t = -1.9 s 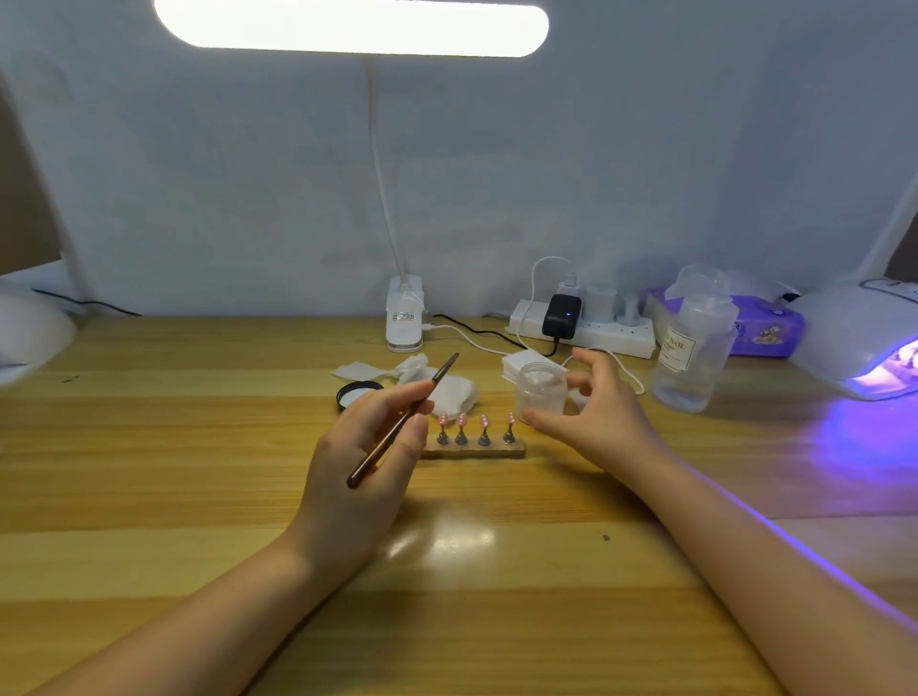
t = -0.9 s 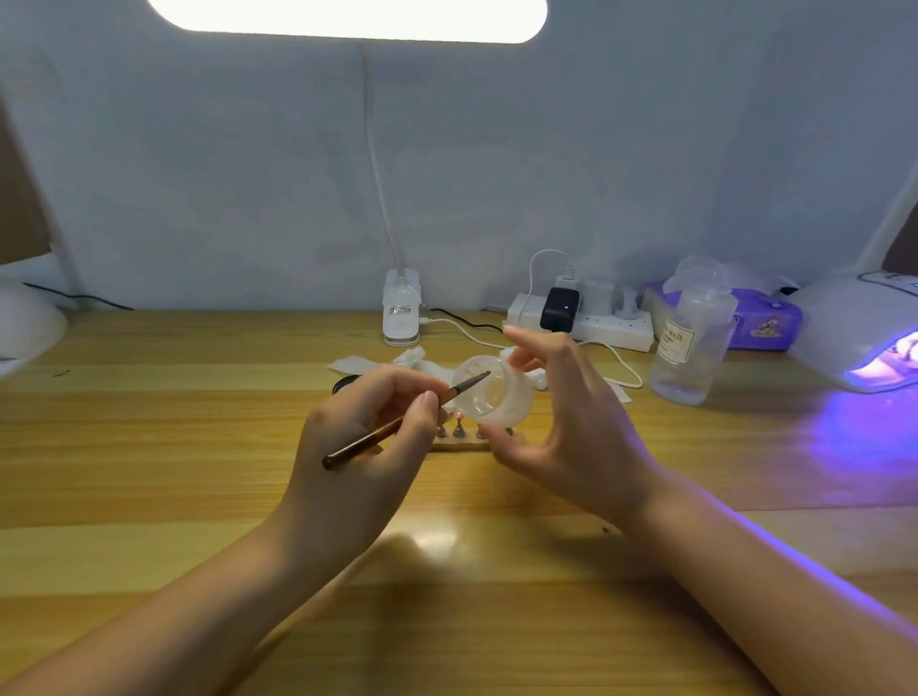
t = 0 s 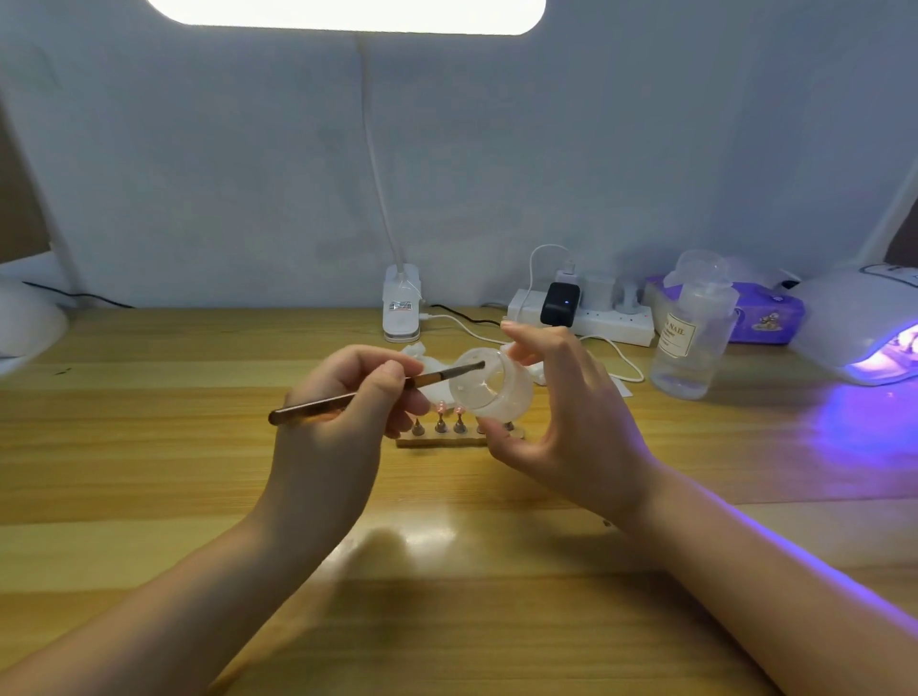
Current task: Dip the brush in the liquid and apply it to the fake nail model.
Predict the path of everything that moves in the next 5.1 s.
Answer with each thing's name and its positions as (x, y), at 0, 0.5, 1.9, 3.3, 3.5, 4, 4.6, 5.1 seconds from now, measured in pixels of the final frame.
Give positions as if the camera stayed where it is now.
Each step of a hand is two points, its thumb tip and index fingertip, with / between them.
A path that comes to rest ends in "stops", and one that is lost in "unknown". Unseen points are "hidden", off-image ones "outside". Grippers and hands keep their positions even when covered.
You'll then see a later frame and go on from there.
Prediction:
brown nail brush: (377, 393) (370, 379) (328, 377) (344, 389) (350, 387) (367, 394) (376, 401) (387, 408)
small translucent jar: (492, 385) (519, 370) (548, 386) stops
pink fake nail on metal peg: (417, 422) (417, 422) (417, 422) (417, 422) (417, 422) (417, 422) (431, 426) (442, 431)
pink fake nail on metal peg: (440, 419) (440, 419) (440, 419) (440, 419) (440, 419) (440, 419) (455, 421) (467, 420)
pink fake nail on metal peg: (459, 420) (459, 420) (459, 420) (459, 420) (459, 420) (459, 420) (474, 422) (486, 413)
left hand: (397, 365)/(425, 373) (368, 359)/(401, 358) (329, 352)/(351, 331) (355, 367)/(368, 347) (363, 365)/(378, 354) (387, 379)/(400, 363) (395, 385)/(413, 373) (412, 392)/(427, 379)
right hand: (476, 424)/(501, 321) (499, 403)/(537, 313) (422, 369)/(449, 357) (418, 335)/(437, 333) (451, 318)/(448, 312) (521, 405)/(546, 420) (510, 433)/(533, 420) (451, 442)/(453, 434)

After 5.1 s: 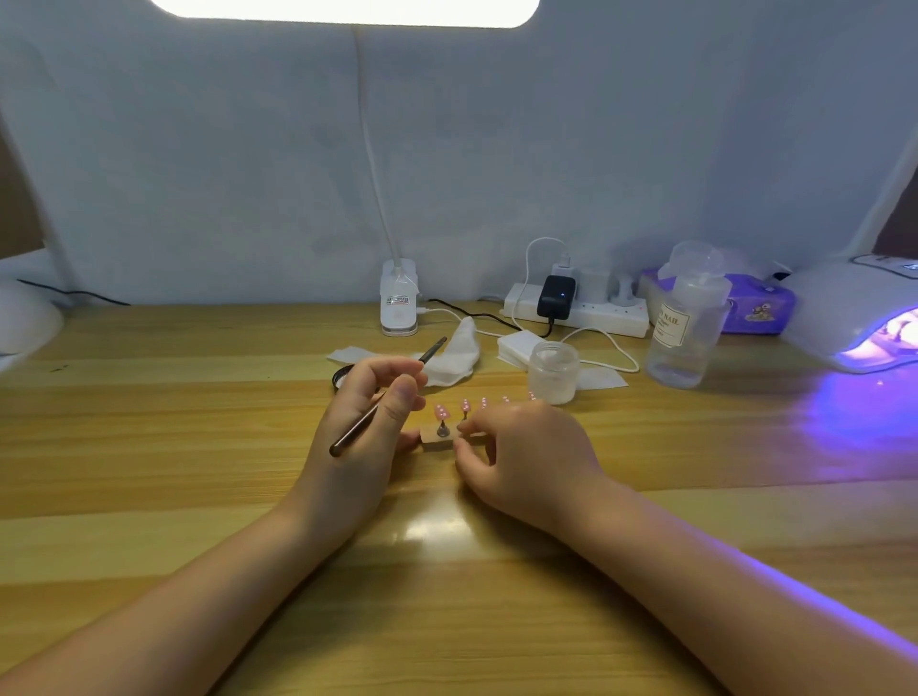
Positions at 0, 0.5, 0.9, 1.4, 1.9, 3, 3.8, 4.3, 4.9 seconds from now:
brown nail brush: (387, 397) (396, 399) (383, 390) (352, 445) (365, 453) (349, 465) (360, 459) (352, 447) (343, 439)
pink fake nail on metal peg: (442, 420) (453, 420) (445, 432) (458, 408) (456, 402) (456, 403) (452, 408) (453, 404) (457, 402)
left hand: (412, 381)/(426, 369) (428, 388)/(430, 371) (414, 381)/(416, 360) (385, 415)/(394, 393) (396, 433)/(409, 416) (389, 427)/(407, 432) (391, 431)/(414, 427) (379, 418)/(405, 416) (366, 406)/(395, 408)
right hand: (450, 431)/(452, 424) (445, 420)/(446, 425) (441, 422)/(449, 432) (453, 411)/(453, 412) (456, 409)/(451, 400) (459, 410)/(451, 396) (458, 417)/(446, 404) (456, 413)/(448, 403) (455, 408)/(449, 405)

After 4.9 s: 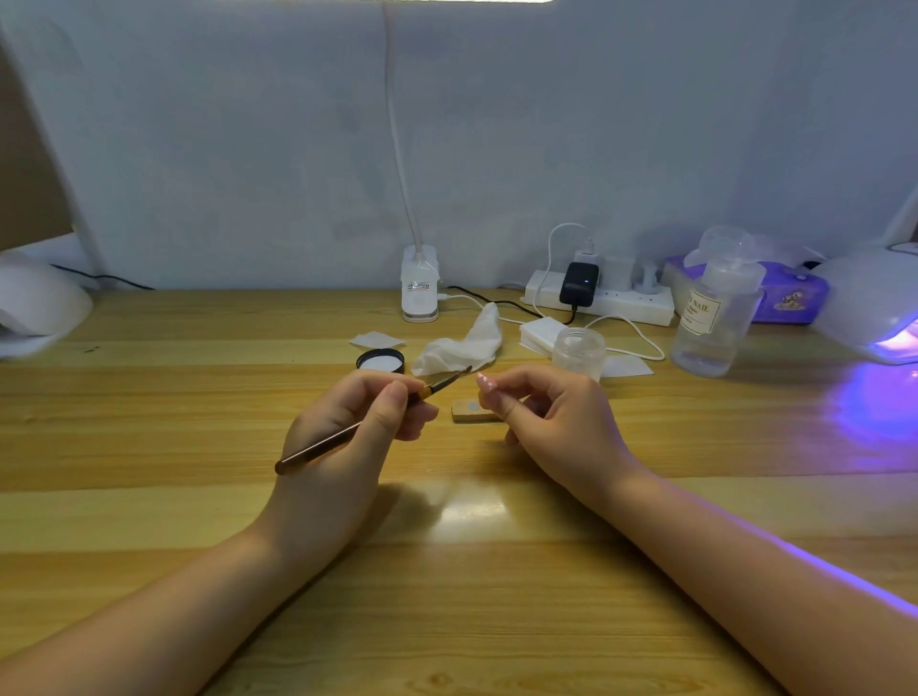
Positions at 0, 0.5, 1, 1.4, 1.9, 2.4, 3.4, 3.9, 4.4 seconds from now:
brown nail brush: (374, 419) (385, 438) (379, 439) (384, 443) (375, 437) (383, 434) (394, 433) (387, 429) (373, 419)
left hand: (397, 387)/(425, 389) (409, 404)/(438, 409) (410, 408)/(435, 410) (416, 414)/(441, 414) (414, 401)/(435, 409) (414, 405)/(442, 411) (425, 412)/(446, 398) (415, 406)/(440, 400) (400, 390)/(425, 386)

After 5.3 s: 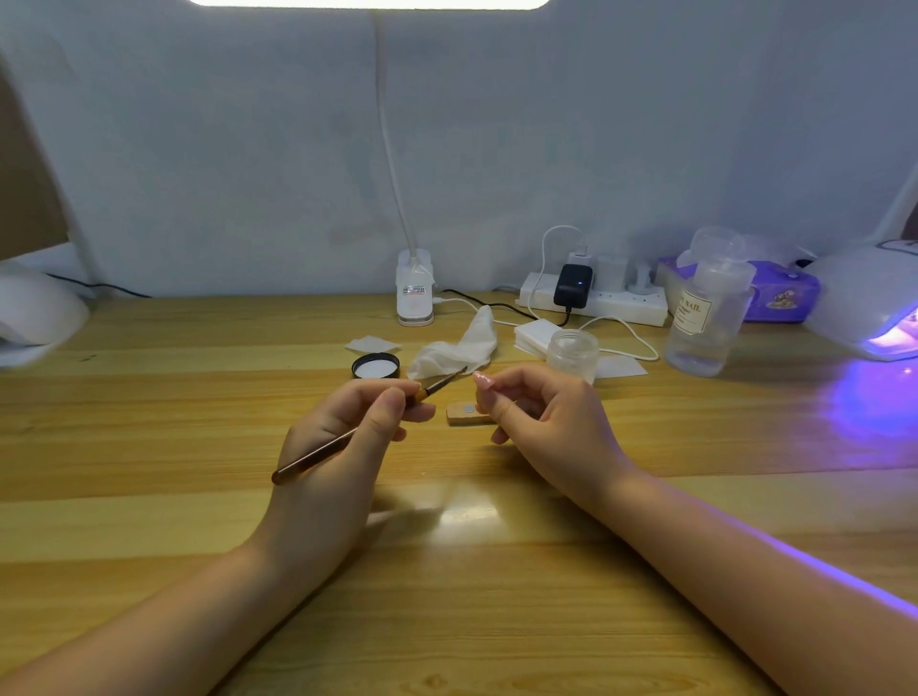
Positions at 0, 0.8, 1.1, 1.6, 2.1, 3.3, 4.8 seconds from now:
brown nail brush: (370, 423) (405, 402) (427, 413) (412, 403) (394, 416) (397, 434) (402, 441)
pink fake nail on metal peg: (483, 382) (482, 381) (482, 382) (475, 401) stops
left hand: (395, 396)/(421, 391) (435, 429)/(444, 384) (457, 453)/(463, 385) (448, 435)/(450, 376) (434, 428)/(433, 389) (419, 416)/(438, 387) (429, 425)/(453, 405)
right hand: (478, 393)/(475, 390) (479, 393)/(475, 385) (477, 391)/(473, 384) (467, 395)/(470, 404) (486, 402)/(495, 407) (487, 398)/(478, 396) (488, 401)/(483, 394)

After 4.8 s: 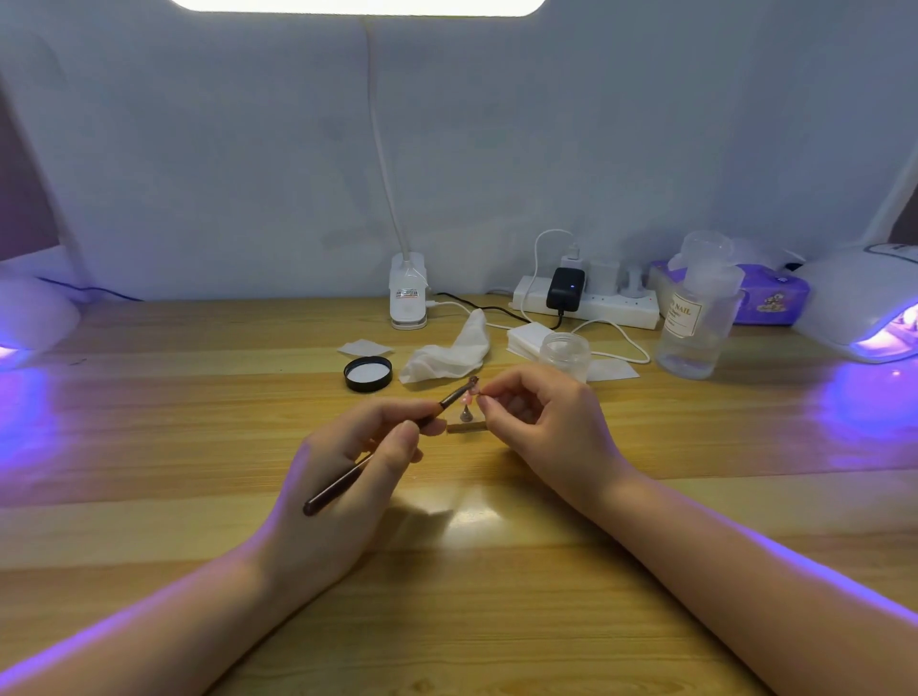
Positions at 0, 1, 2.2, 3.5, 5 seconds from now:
brown nail brush: (392, 445) (369, 443) (384, 442) stops
left hand: (419, 428)/(443, 408) (383, 417)/(425, 411) (405, 432)/(436, 407) (411, 432)/(440, 409) (402, 427)/(437, 407)

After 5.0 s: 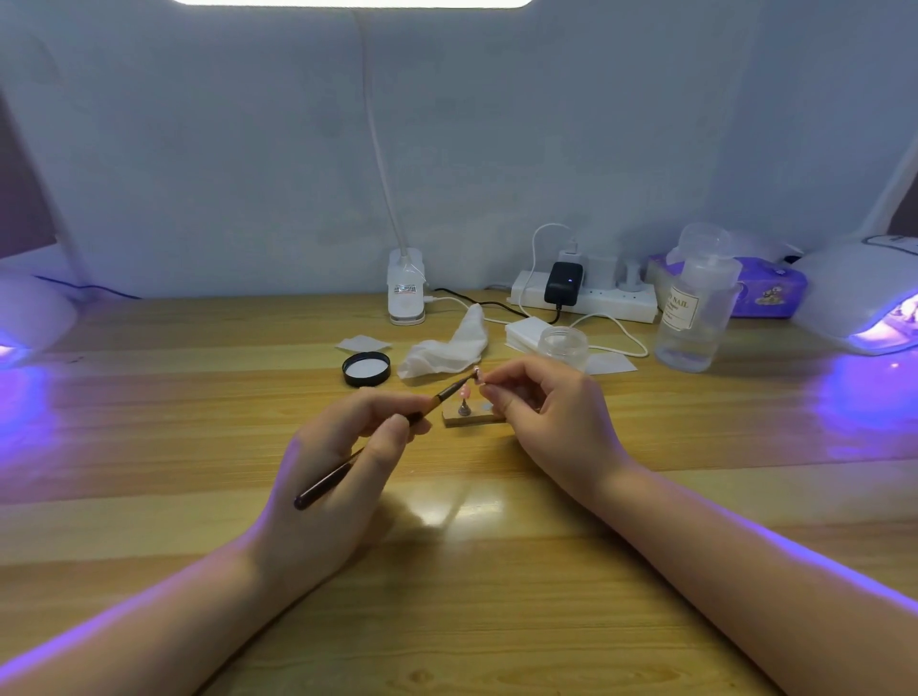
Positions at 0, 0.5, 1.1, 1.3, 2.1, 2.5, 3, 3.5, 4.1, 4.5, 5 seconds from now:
brown nail brush: (387, 436) (387, 437) (387, 432) (382, 428) (370, 425) (377, 423) (372, 426) (373, 426) (394, 436) (400, 436) (386, 437)
pink fake nail on metal peg: (478, 376) (481, 374) (479, 376) (478, 373) (482, 369) (476, 378) (483, 392) stops
pink fake nail on metal peg: hidden hidden hidden hidden hidden hidden (505, 383) (506, 387) (491, 376) stops
left hand: (399, 420)/(434, 401) (396, 420)/(436, 408) (402, 415)/(433, 403) (399, 409)/(428, 399) (381, 402)/(415, 385) (385, 400)/(421, 381) (383, 403)/(417, 386) (386, 405)/(415, 387) (412, 422)/(437, 392) (419, 424)/(443, 392) (400, 419)/(433, 398)
right hand: (487, 388)/(479, 377) (488, 389)/(478, 378) (487, 387)/(480, 378) (487, 386)/(480, 377) (488, 386)/(479, 369) (481, 385)/(471, 385) (480, 395)/(483, 401) (498, 385)/(504, 398) (490, 385)/(484, 385) stops

